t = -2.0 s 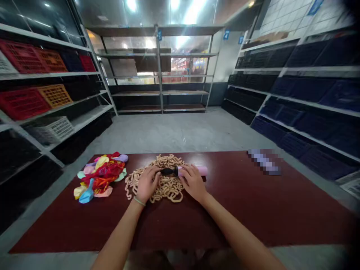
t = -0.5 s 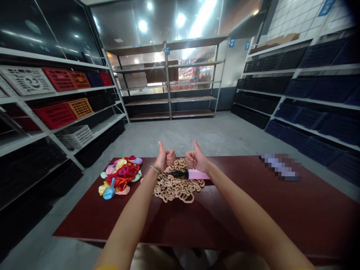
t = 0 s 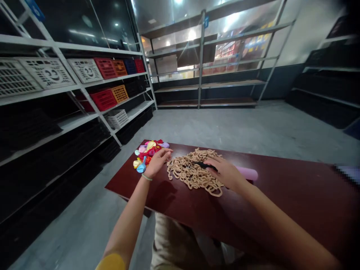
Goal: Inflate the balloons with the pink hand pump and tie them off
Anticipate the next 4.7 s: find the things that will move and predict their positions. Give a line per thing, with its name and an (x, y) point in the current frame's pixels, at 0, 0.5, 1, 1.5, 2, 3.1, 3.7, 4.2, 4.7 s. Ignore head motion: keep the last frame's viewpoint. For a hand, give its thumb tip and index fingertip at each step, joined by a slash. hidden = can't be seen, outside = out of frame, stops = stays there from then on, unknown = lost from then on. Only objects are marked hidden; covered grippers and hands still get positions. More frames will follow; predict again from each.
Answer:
light blue balloon: (141, 167) (145, 160) (165, 157) (205, 158) (208, 167) (176, 153) (176, 153) (182, 152) (189, 140)
pink hand pump with black nozzle: (235, 172) (235, 172) (235, 172) (235, 172) (235, 172) (226, 164) (211, 170) (210, 170) (219, 165)
left hand: (171, 153)/(173, 152) (146, 162)/(144, 162) (163, 153)/(164, 154) (199, 158)/(199, 158) (200, 160)/(205, 168) (180, 153)/(180, 149) (182, 152)/(182, 151) (186, 148)/(190, 149) (196, 135)/(200, 140)
right hand: (209, 168)/(204, 165) (200, 179)/(195, 174) (206, 172)/(201, 169) (216, 161)/(207, 161) (215, 164)/(213, 162) (227, 173)/(227, 158) (216, 179)/(212, 165) (215, 181)/(212, 164) (223, 176)/(224, 158)

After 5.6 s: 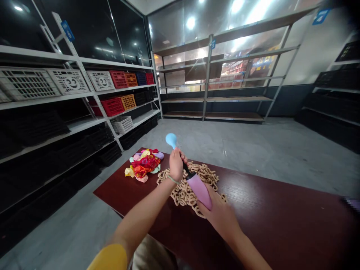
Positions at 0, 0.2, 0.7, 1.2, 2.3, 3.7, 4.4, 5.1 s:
light blue balloon: (171, 140) (156, 131) (169, 142) (173, 145) (163, 141) (183, 142) stops
left hand: (177, 144)/(180, 152) (163, 135)/(165, 140) (176, 144)/(178, 150) (180, 154)/(182, 160) (171, 147)/(174, 154) (183, 152)/(185, 160) (180, 151)/(182, 158) (177, 150)/(179, 157)
right hand: (203, 199)/(204, 181) (200, 201)/(201, 183) (201, 200)/(203, 183) (200, 202)/(200, 187) stops

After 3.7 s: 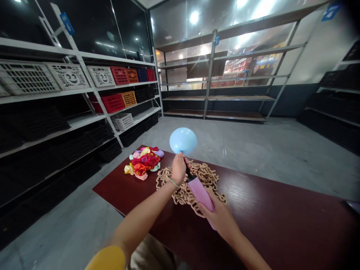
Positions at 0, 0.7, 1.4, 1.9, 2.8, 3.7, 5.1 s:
light blue balloon: (183, 141) (182, 141) (182, 141) (162, 140) (175, 142) (168, 133) (183, 141)
left hand: (183, 151)/(186, 159) (181, 150)/(183, 157) (178, 149)/(180, 156) (178, 151)/(180, 158) (179, 154)/(181, 161) (170, 142)/(173, 148) (185, 149)/(189, 156)

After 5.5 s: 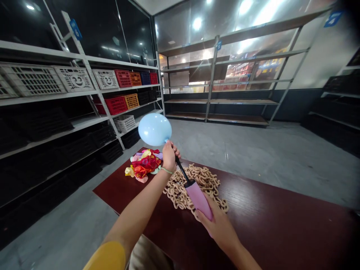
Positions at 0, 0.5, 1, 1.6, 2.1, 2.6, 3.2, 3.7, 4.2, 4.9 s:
light blue balloon: (155, 130) (183, 136) (167, 145) (162, 147) (159, 137) (159, 129) (162, 141) (163, 148) (174, 140) (181, 149)
pink hand pump with black nozzle: (196, 195) (197, 194) (195, 195) (196, 198) (196, 197) (194, 196) (204, 189) (218, 186) (202, 185) (200, 184)
left hand: (171, 139)/(174, 145) (176, 142)/(178, 149) (182, 154)/(184, 161) (181, 155)/(184, 163) (175, 149)/(179, 157) (166, 142)/(170, 148) (172, 153)/(176, 159) (174, 165)/(177, 167) (173, 167)/(175, 171) (180, 172)/(181, 179)
right hand: (200, 208)/(200, 191) (199, 208)/(200, 192) (198, 208)/(199, 192) (198, 209)/(200, 194) (199, 208)/(200, 192) (199, 210)/(199, 193) (212, 204)/(213, 186) (230, 198)/(229, 185) (215, 195)/(213, 183) (194, 199)/(195, 199)

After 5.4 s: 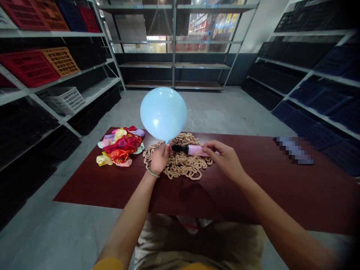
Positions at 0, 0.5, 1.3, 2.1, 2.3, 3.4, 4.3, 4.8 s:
light blue balloon: (164, 114) (193, 128) (223, 129) (224, 139) (225, 152) (223, 160) (204, 119) (218, 127)
tan elastic band: (198, 153) hidden hidden hidden (233, 155) (206, 132) (204, 144) (201, 151)
left hand: (169, 144)/(170, 153) (186, 153)/(180, 163) (182, 142)/(181, 157) (197, 153)/(196, 157) (196, 152)/(196, 155) (195, 149)/(194, 151) (190, 138)/(190, 141) (196, 140)/(196, 145)
right hand: (205, 148)/(203, 149) (196, 153)/(185, 146) (203, 152)/(194, 149) (210, 158)/(203, 143) (245, 114)/(229, 108) (209, 115)/(207, 116) (218, 156)/(216, 154) (209, 166)/(207, 166)

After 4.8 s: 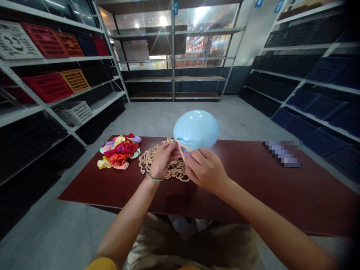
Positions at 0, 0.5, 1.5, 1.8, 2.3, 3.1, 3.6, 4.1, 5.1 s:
light blue balloon: (196, 131) (195, 127) (197, 135) (212, 204) (207, 179) (203, 163) (200, 180) (195, 171) (196, 144)
tan elastic band: (182, 151) (195, 144) (197, 142) (198, 139) (198, 143) (193, 148) (184, 153) stops
left hand: (179, 143)/(179, 147) (184, 147)/(184, 152) (184, 149)/(184, 152) (188, 151)/(191, 150) (185, 153)/(190, 143) (190, 163)/(190, 169) (196, 163)/(185, 170) (181, 151)/(183, 162) (191, 158)/(188, 159)
right hand: (186, 163)/(187, 164) (208, 143)/(210, 153) (210, 140)/(213, 152) (207, 130)/(209, 142) (214, 139)/(213, 147) (200, 137)/(197, 141) (186, 143)/(186, 148) (193, 149)/(196, 152) (193, 152)/(191, 154)

